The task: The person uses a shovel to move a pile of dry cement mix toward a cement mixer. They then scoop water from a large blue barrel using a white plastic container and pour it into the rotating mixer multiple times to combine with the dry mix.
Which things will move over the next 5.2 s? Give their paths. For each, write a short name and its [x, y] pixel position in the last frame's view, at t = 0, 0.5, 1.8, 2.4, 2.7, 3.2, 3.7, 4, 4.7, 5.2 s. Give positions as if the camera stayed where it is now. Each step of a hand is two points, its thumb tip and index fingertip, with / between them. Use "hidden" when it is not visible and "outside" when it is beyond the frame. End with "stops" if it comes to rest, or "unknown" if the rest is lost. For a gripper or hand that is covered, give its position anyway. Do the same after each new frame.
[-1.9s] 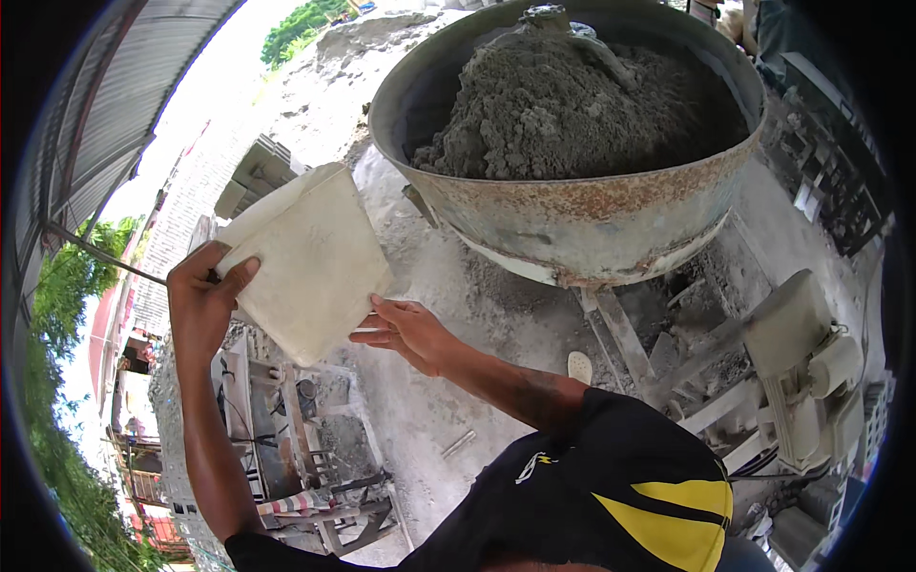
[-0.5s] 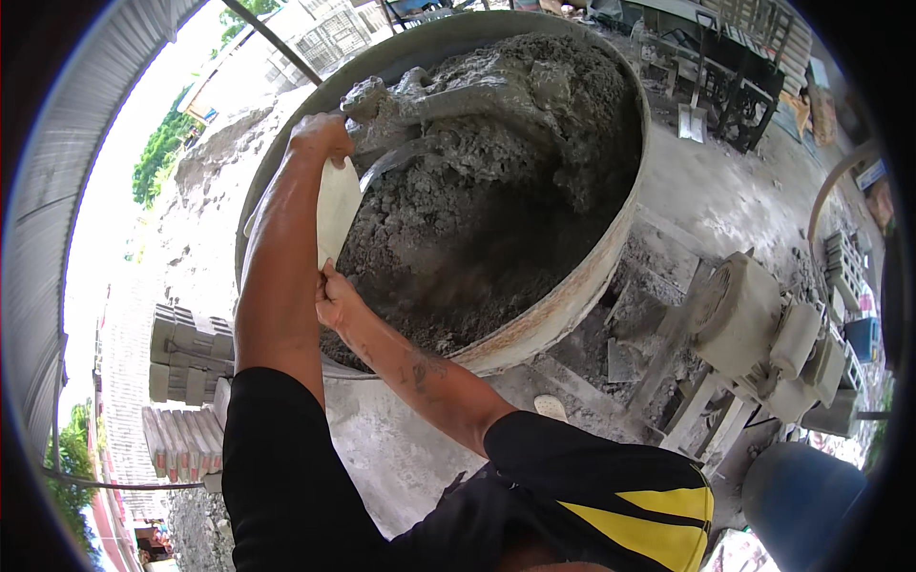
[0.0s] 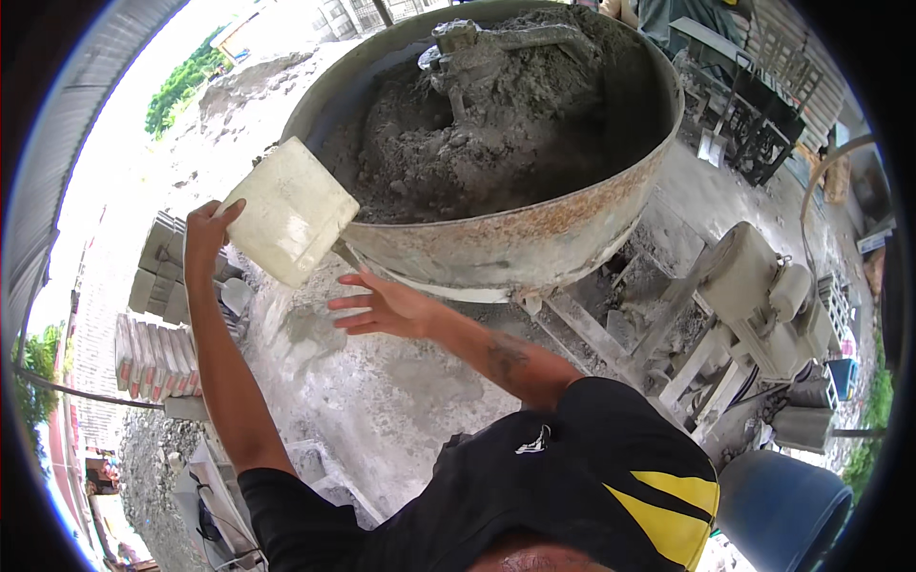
white plastic container: [289, 212] [436, 414] [801, 518] [788, 502] [789, 529] hidden hidden outside [300, 557] [276, 195]
left hand: [244, 204]/[238, 217] [429, 425]/[421, 420] [807, 516]/[810, 513] [779, 519]/[779, 516] [790, 523]/[790, 521] unknown
right hand: [372, 273]/[348, 287] [629, 523]/[621, 530] outside outside outside outside/[770, 568] [776, 568]/[771, 556] outside [357, 530]/[342, 502] [341, 214]/[342, 219]

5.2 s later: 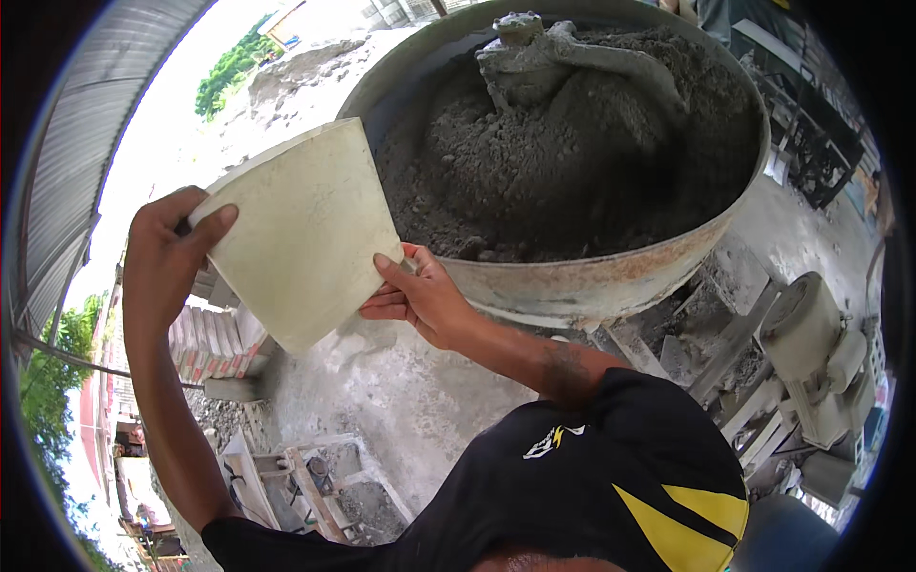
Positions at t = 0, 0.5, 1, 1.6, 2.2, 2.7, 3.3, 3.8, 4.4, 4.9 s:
white plastic container: [303, 233] [463, 27] [426, 22] [425, 13] [339, 172] [277, 169] [359, 415] [419, 467] [686, 568] hidden
left hand: [230, 213]/[221, 228] outside outside outside [358, 120]/[345, 119] [277, 105]/[267, 110] [348, 428]/[346, 430] [412, 468]/[408, 465] [678, 562]/[677, 552] unknown
right hand: [384, 251]/[387, 249] [500, 67]/[480, 79] [458, 54]/[438, 65] [457, 35]/[455, 47] [359, 195]/[335, 225] [311, 188]/[291, 226] [551, 478]/[572, 475] outside outside outside

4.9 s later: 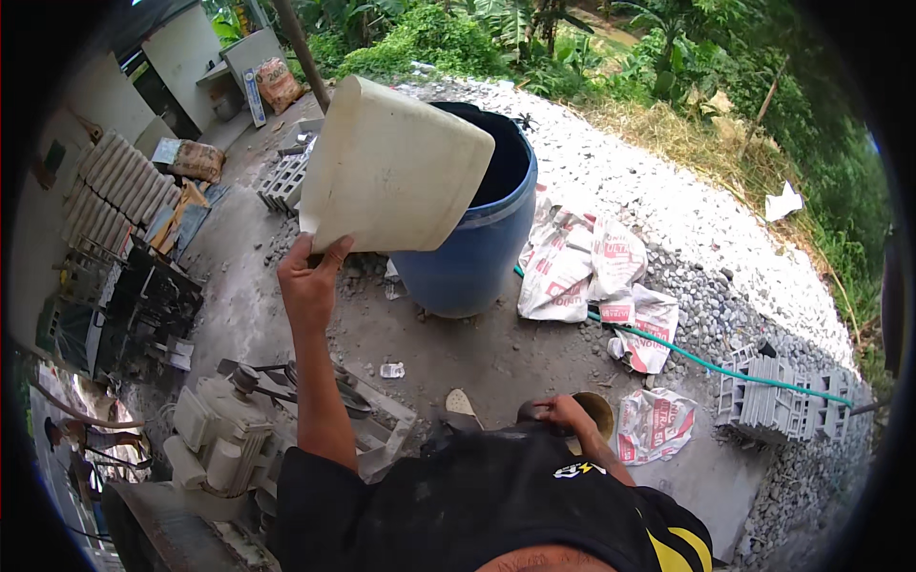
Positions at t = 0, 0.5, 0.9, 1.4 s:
white plastic container: [392, 169] [418, 218] [455, 222] [468, 133]
left hand: [354, 238]/[348, 236] [432, 212]/[432, 212] [478, 224]/[474, 227] [470, 152]/[459, 154]
right hand: [539, 416]/[540, 403] [508, 156]/[514, 139] [508, 162]/[508, 148] [525, 144]/[527, 130]

